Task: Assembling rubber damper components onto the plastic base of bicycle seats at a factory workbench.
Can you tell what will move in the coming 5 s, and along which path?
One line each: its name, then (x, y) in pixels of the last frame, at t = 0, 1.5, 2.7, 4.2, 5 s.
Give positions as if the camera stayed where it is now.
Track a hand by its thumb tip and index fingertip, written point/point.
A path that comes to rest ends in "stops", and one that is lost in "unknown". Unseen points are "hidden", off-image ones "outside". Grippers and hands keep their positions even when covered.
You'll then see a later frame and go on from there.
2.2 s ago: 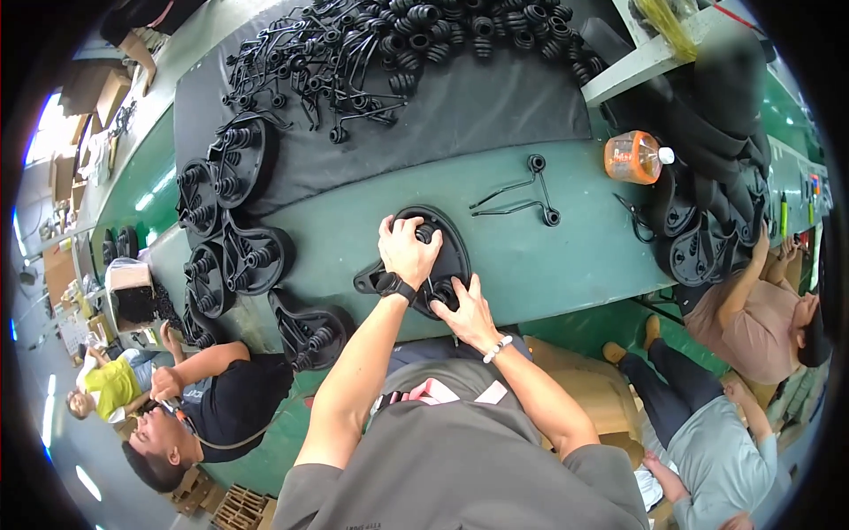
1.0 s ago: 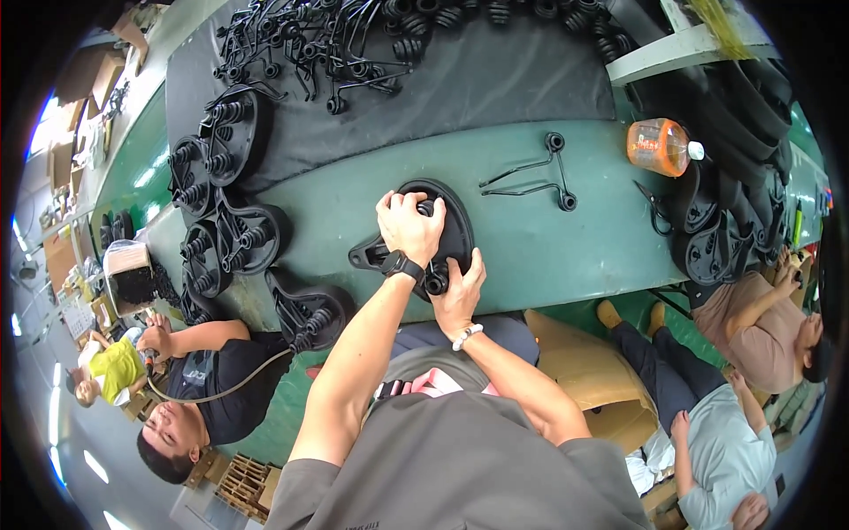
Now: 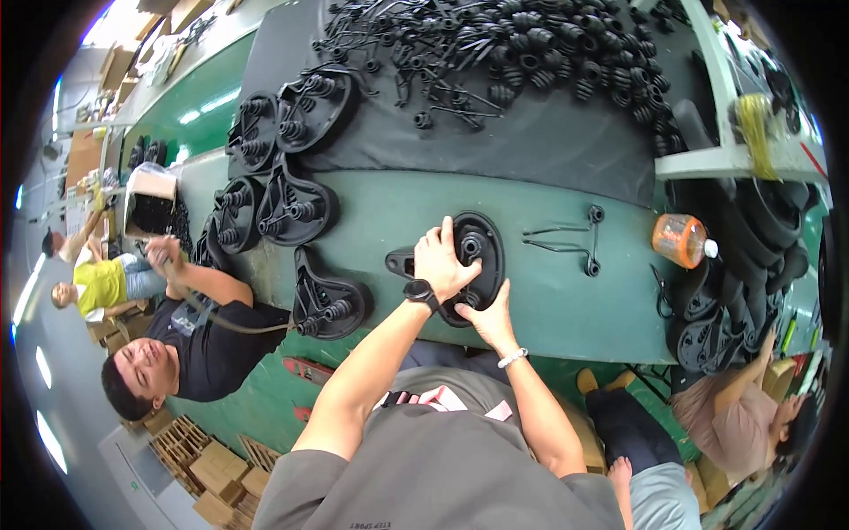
black plastic bicycle seat: (462, 268) (389, 268) (331, 279) stops
black plastic bicycle seat: (326, 299) (298, 299) (271, 293) stops
left hand: (477, 262)/(444, 216) (325, 325)/(331, 319) (391, 335)/(383, 326) (410, 297)/(419, 257) (468, 220)/(479, 218)
right hand: (456, 307)/(509, 278) (417, 273)/(456, 252) (702, 272)/(694, 272) (516, 267)/(528, 252) (498, 220)/(530, 189)

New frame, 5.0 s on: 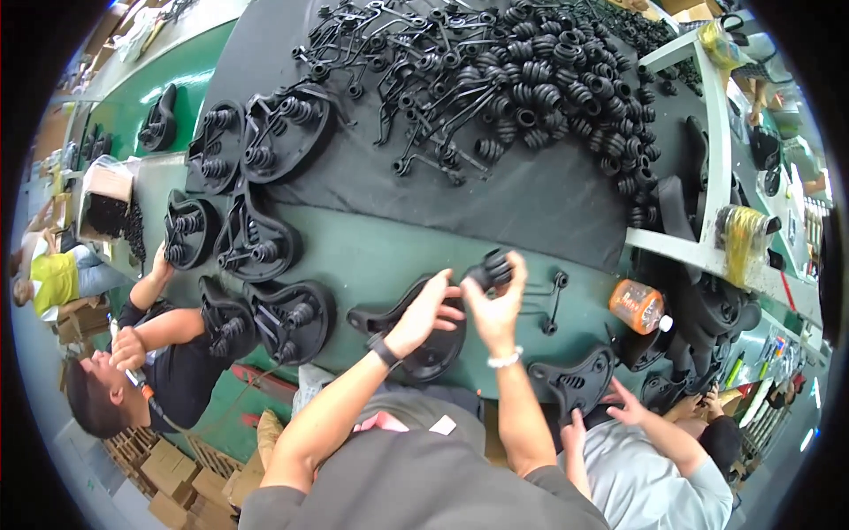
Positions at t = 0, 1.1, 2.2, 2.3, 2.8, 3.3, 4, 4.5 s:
black metal seat rail: (544, 301) (544, 301) (430, 320) (430, 319) (422, 320) (427, 331) stops
black ribbed rubber dampers: (491, 270) (444, 300) (449, 304) (448, 304) (440, 303) stops
left hand: (438, 283)/(446, 274) (440, 366)/(447, 347) (372, 329)/(378, 299) (373, 329)/(379, 299) (370, 328)/(376, 299) (429, 330)/(413, 281) (441, 307)/(424, 285) (445, 324)/(410, 281)
right hand: (467, 284)/(504, 256) (437, 312)/(441, 285) (410, 342)/(408, 323) (405, 338)/(402, 321) (391, 330)/(391, 319) (427, 372)/(466, 342) (416, 364)/(437, 340) (430, 302)/(461, 258)

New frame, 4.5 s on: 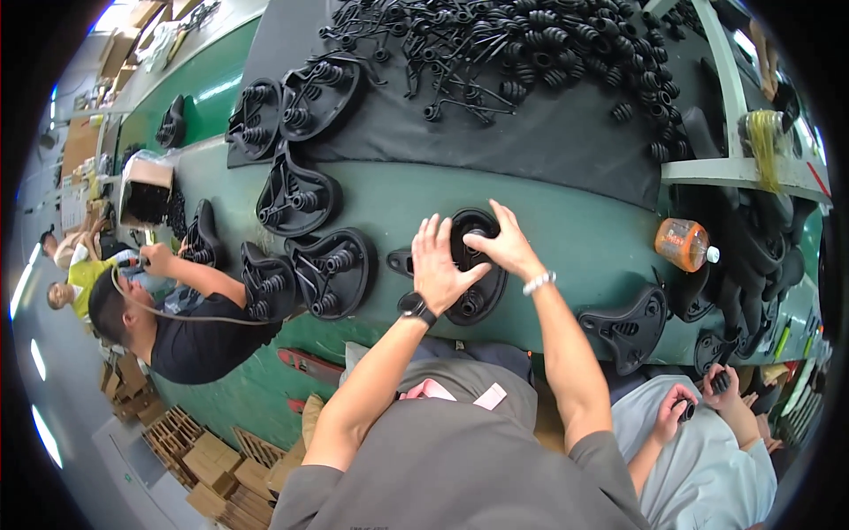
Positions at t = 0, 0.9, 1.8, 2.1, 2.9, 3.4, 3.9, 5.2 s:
black plastic bicycle seat: (463, 265) (346, 251) (239, 188) (223, 201) stops
black plastic bicycle seat: (627, 327) (627, 327) (627, 327) (627, 327) (632, 328) (636, 322) (628, 320) (603, 327)
black metal seat rail: (466, 268) (339, 263) hidden hidden hidden hidden hidden hidden
black ribbed rubber dampers: (474, 238) (389, 260) hidden hidden hidden hidden hidden hidden
left hand: (484, 264)/(445, 219) (348, 319)/(309, 266) (273, 327)/(266, 316) (298, 306)/(296, 296) (416, 312)/(410, 297) (424, 303)/(419, 287) (532, 303)/(533, 281) (569, 292)/(576, 281)
right hand: (466, 240)/(496, 200) (390, 274)/(426, 200) (238, 191)/(281, 176) (234, 251)/(246, 229) (582, 319)/(569, 323) (594, 308)/(579, 309) (580, 309)/(565, 311) (558, 330)/(574, 335)

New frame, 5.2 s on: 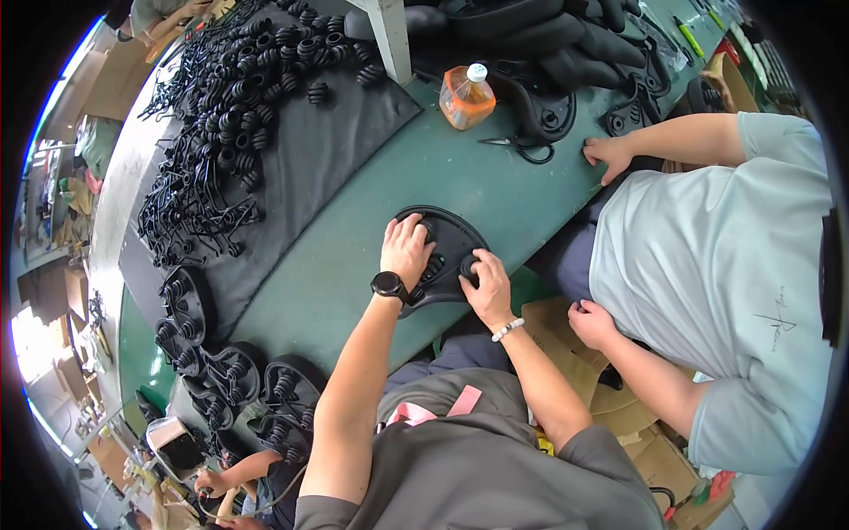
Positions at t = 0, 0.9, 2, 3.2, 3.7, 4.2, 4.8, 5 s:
black plastic bicycle seat: (438, 257) (404, 271) (295, 342) (312, 345) (297, 347) (306, 334) (321, 341) (332, 336)
black metal seat rail: hidden hidden (245, 219) (380, 279) (350, 309) (365, 304) (366, 302) (370, 296)
left hand: (434, 244)/(427, 232) (398, 319)/(376, 290) (351, 350)/(329, 328) (350, 351)/(328, 329) (351, 348)/(328, 325) (357, 281)/(328, 277) (360, 276)/(312, 272) (366, 291)/(314, 289)
right hand: (463, 277)/(475, 268) (486, 251)/(483, 254) (267, 210)/(251, 195) (381, 306)/(361, 295) (351, 337)/(341, 331) (386, 330)/(396, 296) (380, 313)/(383, 259) (382, 295)/(386, 247)

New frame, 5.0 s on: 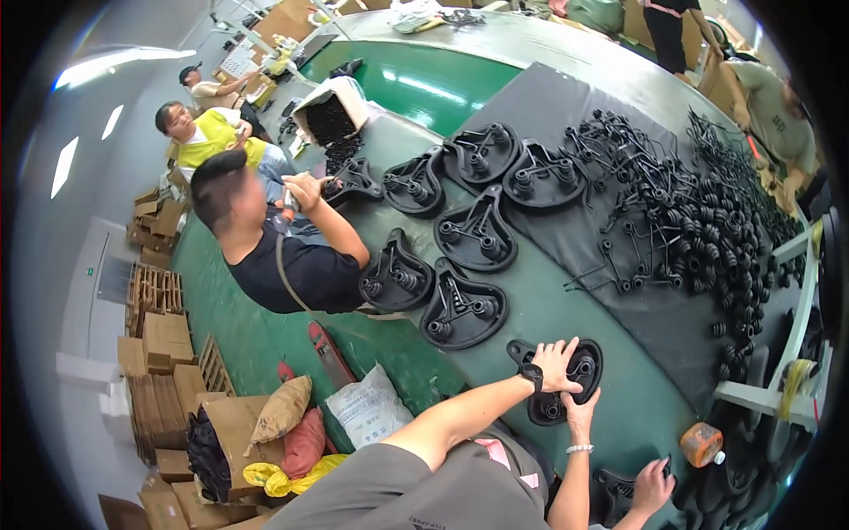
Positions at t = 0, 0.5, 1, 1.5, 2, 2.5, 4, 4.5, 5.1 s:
black plastic bicycle seat: (395, 277) (395, 277) (400, 280) (402, 278) (403, 223) (422, 184) (408, 178) stops
black plastic bicycle seat: (558, 379) (567, 381) (567, 379) (579, 385) (583, 387) (574, 395) (456, 289) (409, 254) (395, 255)
black metal seat rail: (562, 384) (570, 384) (570, 381) (581, 387) (585, 389) (576, 398) (448, 291) (405, 255) (392, 254)
left hand: (576, 388)/(573, 335) (559, 383)/(556, 354) (401, 311)/(408, 322) (408, 302)/(415, 307) (406, 247)/(413, 250) (418, 204)/(424, 211) (435, 289)/(441, 278) (388, 250)/(399, 254) (378, 244)/(383, 256)
right hand: (562, 394)/(595, 386) (571, 394)/(599, 380) (574, 392)/(605, 385) (588, 398)/(611, 404) (593, 402)/(613, 412) (581, 410)/(600, 422) (467, 357)/(501, 340) (474, 366)/(488, 363) (506, 373)/(521, 371)

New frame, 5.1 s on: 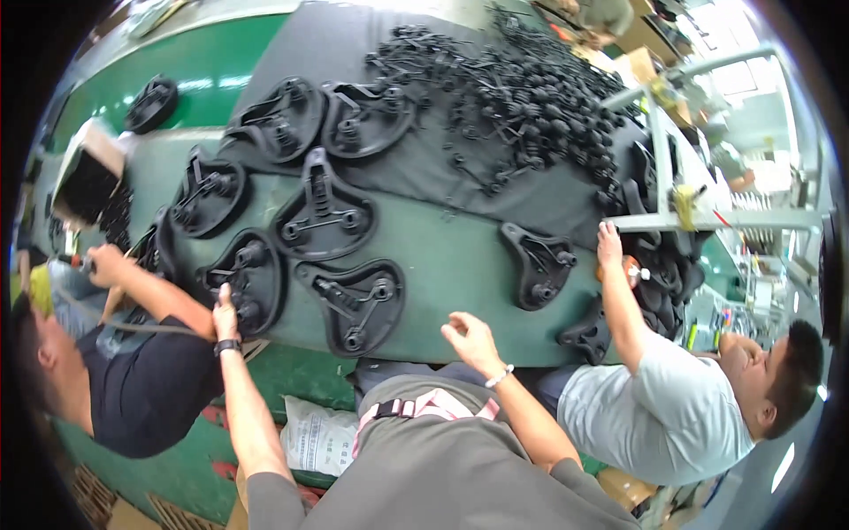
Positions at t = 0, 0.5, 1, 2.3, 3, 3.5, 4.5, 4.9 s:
black plastic bicycle seat: (539, 265) (535, 275) (503, 289) (505, 282) (506, 285) (477, 318) (333, 267) (339, 262)
left hand: (225, 283)/(233, 290) (372, 283)/(361, 270) (493, 310)/(468, 267) (476, 323)/(469, 296) (491, 319)/(475, 283) (459, 338)/(434, 304) (318, 277)/(300, 261) (323, 266)/(309, 255)
right hand: (448, 329)/(455, 317) (557, 283)/(554, 286) (494, 319)/(491, 321) (507, 314)/(521, 287) (507, 314)/(523, 285) (495, 313)/(516, 307) (361, 275)/(396, 248) (369, 258)/(405, 239)

